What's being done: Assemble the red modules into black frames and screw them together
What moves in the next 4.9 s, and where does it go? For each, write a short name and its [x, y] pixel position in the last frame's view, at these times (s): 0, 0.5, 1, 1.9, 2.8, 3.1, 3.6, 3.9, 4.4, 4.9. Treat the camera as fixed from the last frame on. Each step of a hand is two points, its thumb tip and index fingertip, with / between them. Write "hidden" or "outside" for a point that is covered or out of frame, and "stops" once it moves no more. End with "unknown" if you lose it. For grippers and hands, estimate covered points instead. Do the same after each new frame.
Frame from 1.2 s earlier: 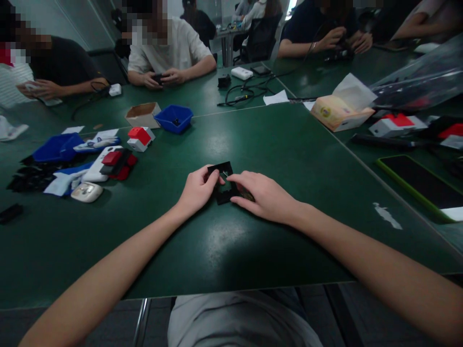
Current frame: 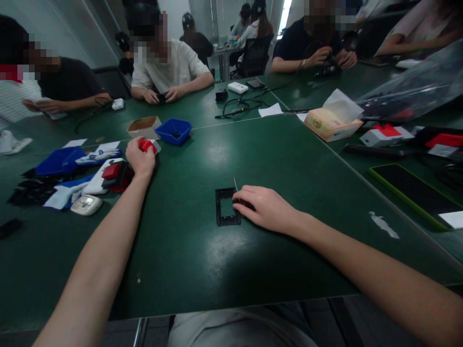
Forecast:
black plastic frame: [228, 206] [228, 206] [238, 194] [241, 196] [242, 196] stops
red and white module: [149, 147] [191, 160] [219, 196] [225, 197] stops
small black bracket: hidden [153, 154] [153, 154] [153, 154] [153, 154] [153, 154] [166, 161] [198, 178] [205, 189] [207, 188]
small screwdriver with amber handle: [237, 191] [238, 188] hidden hidden [258, 209] stops
left hand: [151, 146]/[146, 139] [192, 165]/[194, 154] [223, 216]/[228, 181] [227, 219]/[226, 183] [225, 215]/[219, 174] [182, 166]/[172, 150] [172, 164]/[168, 157] [195, 192]/[201, 181] [203, 202]/[208, 185] [203, 202]/[209, 187]
right hand: [235, 205]/[232, 203] [234, 205]/[232, 202] [245, 192]/[240, 192] [248, 194]/[242, 194] [248, 180]/[246, 181] [248, 180]/[246, 183] [244, 186]/[242, 187] [245, 185]/[243, 187] [246, 194]/[244, 193] [248, 179]/[246, 181]

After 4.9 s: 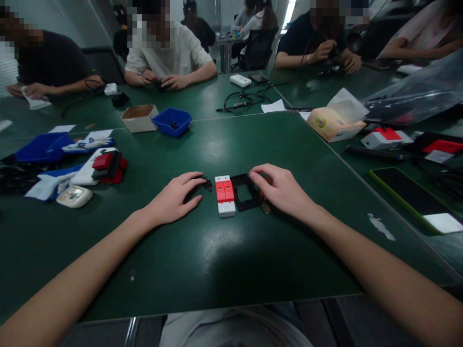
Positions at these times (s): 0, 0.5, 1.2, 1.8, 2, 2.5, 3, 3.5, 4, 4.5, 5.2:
small black bracket: [207, 184] [206, 185] hidden hidden hidden hidden hidden [208, 184] [207, 187] [198, 190] [196, 185]
left hand: [202, 198]/[208, 183] [201, 198]/[208, 182] [228, 218]/[226, 179] [228, 219]/[225, 179] [227, 219]/[225, 179] [227, 218]/[225, 179] [228, 219]/[226, 178] [205, 192]/[200, 175] [210, 193]/[207, 182] [206, 195]/[206, 186] [197, 188]/[199, 186]
right hand: [250, 176]/[247, 178] [249, 193]/[243, 181] [247, 194]/[243, 189] [247, 193]/[244, 187] [247, 193]/[243, 184] [249, 197]/[243, 186] [246, 196]/[243, 187] stops

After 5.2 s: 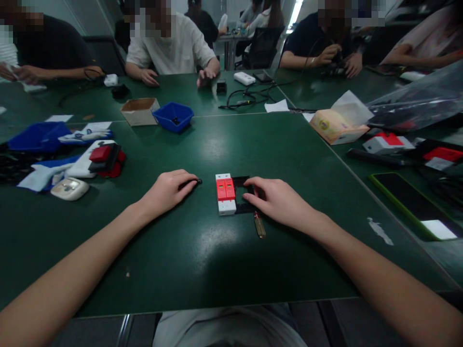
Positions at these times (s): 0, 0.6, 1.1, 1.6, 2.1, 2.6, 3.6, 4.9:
small black bracket: [196, 182] [193, 184] [197, 188] [199, 188] [198, 189] [196, 187] [189, 189] [187, 193]

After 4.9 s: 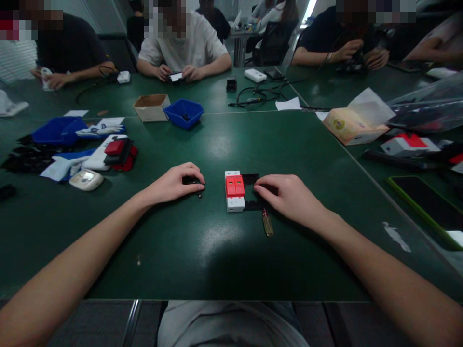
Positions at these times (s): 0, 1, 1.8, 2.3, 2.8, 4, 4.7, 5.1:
black plastic frame: [252, 192] [255, 187] [259, 179] [235, 192] stops
left hand: [205, 187]/[204, 185] [204, 189]/[202, 181] [203, 179]/[206, 173] [234, 208]/[234, 196] [226, 212]/[234, 207] [229, 210]/[236, 175] [226, 211]/[240, 183] [225, 210]/[240, 187]
right hand: [257, 187]/[252, 189] [260, 179]/[258, 182] [260, 179]/[254, 177] [252, 199]/[242, 191] [259, 212]/[245, 183] [251, 203]/[238, 192] [251, 208]/[236, 194] [249, 210]/[237, 194]

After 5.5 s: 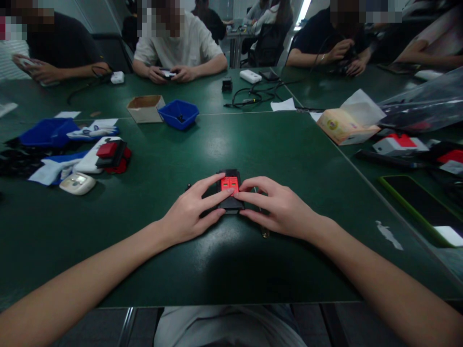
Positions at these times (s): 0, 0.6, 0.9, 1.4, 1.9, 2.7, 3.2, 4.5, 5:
black plastic frame: [230, 194] [230, 194] [230, 195] [230, 196] [231, 197] [233, 198] [233, 196] [225, 186] [226, 186]
red and white module: [230, 189] [230, 189] [230, 189] [230, 189] [232, 195] [233, 199] [228, 200] [235, 193] [236, 195]
left hand: [219, 210]/[234, 190] [218, 207]/[233, 190] [221, 210]/[229, 180] [222, 210]/[225, 176] [224, 215]/[232, 186] [222, 217]/[233, 186] [222, 218]/[235, 187] [214, 202]/[226, 181] [220, 207]/[227, 176]
right hand: [244, 212]/[232, 198] [243, 211]/[233, 195] [242, 208]/[235, 184] [240, 209]/[233, 181] [238, 216]/[238, 170] [236, 220]/[236, 175] [243, 207]/[234, 179] [242, 205]/[236, 178] [235, 209]/[232, 178]

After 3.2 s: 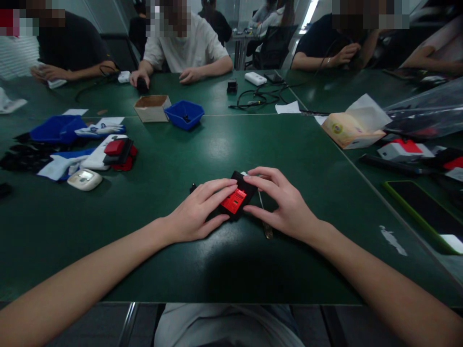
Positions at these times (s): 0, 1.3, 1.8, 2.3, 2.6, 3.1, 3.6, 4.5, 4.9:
black plastic frame: [238, 196] [230, 185] [231, 185] [234, 187] [229, 181] [229, 174] stops
red and white module: [234, 200] [240, 193] [241, 195] [239, 197] [234, 190] [231, 185] stops
small black bracket: [193, 188] hidden hidden [194, 190] [199, 188] [199, 190] [220, 206] [227, 209] [226, 206]
left hand: [226, 217]/[241, 187] [219, 201]/[232, 181] [224, 207]/[232, 176] [197, 184]/[196, 179] [205, 194]/[197, 183] [211, 199]/[196, 194] [222, 215]/[218, 209] [217, 209]/[223, 201] [220, 209]/[223, 204]
right hand: [247, 207]/[240, 179] [246, 206]/[242, 178] [239, 209]/[237, 179] [240, 210]/[239, 181] [237, 203]/[237, 180] [237, 195]/[237, 179] [239, 211]/[241, 203] [240, 216]/[234, 214] [243, 213]/[229, 210]

